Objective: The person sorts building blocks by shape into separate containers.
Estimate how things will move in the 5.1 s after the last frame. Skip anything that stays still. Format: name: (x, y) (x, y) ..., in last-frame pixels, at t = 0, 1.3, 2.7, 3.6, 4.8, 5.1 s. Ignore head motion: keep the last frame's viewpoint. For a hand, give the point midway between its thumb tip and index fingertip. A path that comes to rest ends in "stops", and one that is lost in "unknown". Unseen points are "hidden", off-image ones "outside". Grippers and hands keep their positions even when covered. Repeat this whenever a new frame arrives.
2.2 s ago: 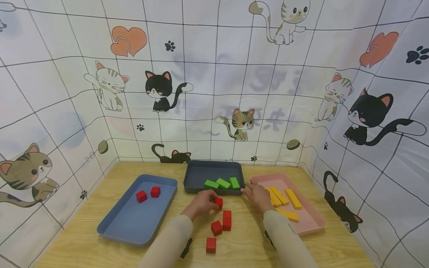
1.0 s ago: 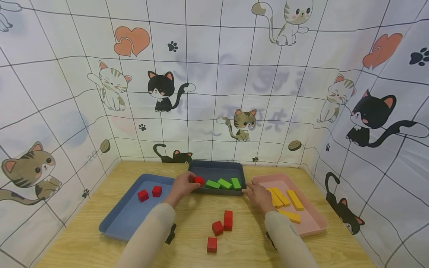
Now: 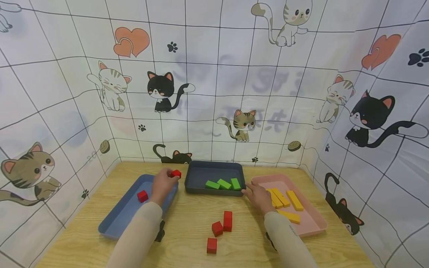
red cube block: (176, 175) (166, 183) hidden (169, 193) stops
left hand: (178, 176) (168, 184) (178, 179) (198, 185) (215, 206) (217, 211)

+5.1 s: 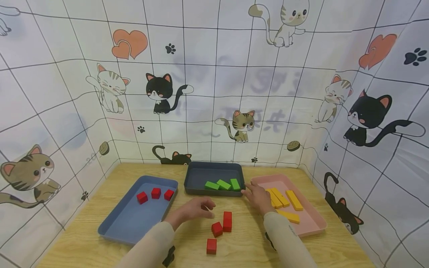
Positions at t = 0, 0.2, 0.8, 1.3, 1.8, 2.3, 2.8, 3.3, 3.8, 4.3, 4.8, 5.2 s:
red cube block: (217, 229) (217, 229) (217, 229) (217, 229) (218, 229) (219, 229) (215, 221) (210, 210) (201, 200) (188, 192) (168, 188) (156, 191)
left hand: (217, 212) (217, 216) (223, 225) (222, 228) (220, 229) (220, 228) (217, 221) (212, 210) (204, 200) (190, 193) (170, 188) (158, 192)

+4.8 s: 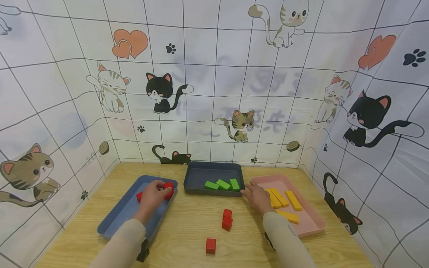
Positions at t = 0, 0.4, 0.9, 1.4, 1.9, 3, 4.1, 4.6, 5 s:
red cube block: (168, 188) (156, 190) (148, 195) hidden hidden hidden (149, 200) stops
left hand: (170, 188) (157, 191) (149, 196) (150, 195) (156, 191) (175, 188) (192, 196) (200, 204) (205, 211)

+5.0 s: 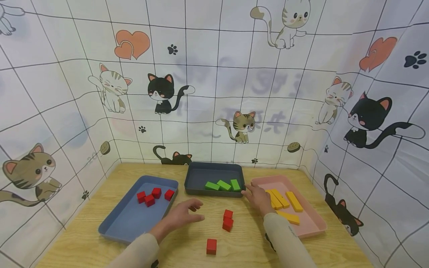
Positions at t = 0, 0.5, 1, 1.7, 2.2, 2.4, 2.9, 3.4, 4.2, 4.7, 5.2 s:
red cube block: (211, 246) (211, 246) (211, 246) (211, 246) (211, 246) (212, 246) (211, 241) (209, 231) (200, 209) (191, 199) (178, 191)
left hand: (206, 212) (211, 226) (213, 237) (213, 244) (212, 246) (212, 246) (212, 241) (210, 232) (202, 210) (193, 200) (179, 193)

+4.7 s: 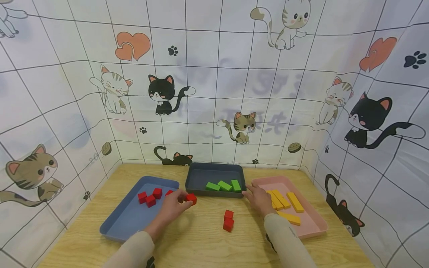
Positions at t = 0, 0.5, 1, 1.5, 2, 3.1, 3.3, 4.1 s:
red cube block: (192, 199) (178, 192) (165, 192) (159, 194) hidden hidden hidden (160, 204)
left hand: (193, 201) (180, 193) (167, 193) (162, 197) (161, 200) (171, 193) (176, 192) (195, 196)

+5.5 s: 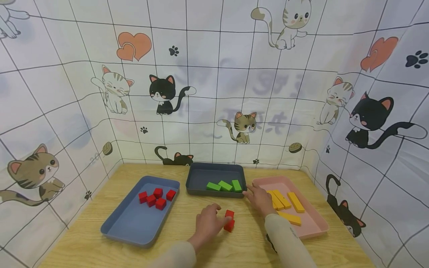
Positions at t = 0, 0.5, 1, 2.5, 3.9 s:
red cube block: (229, 226) (229, 226) (229, 224) (215, 213) (181, 197)
left hand: (229, 215) (230, 218) (231, 221) (218, 215) (183, 197)

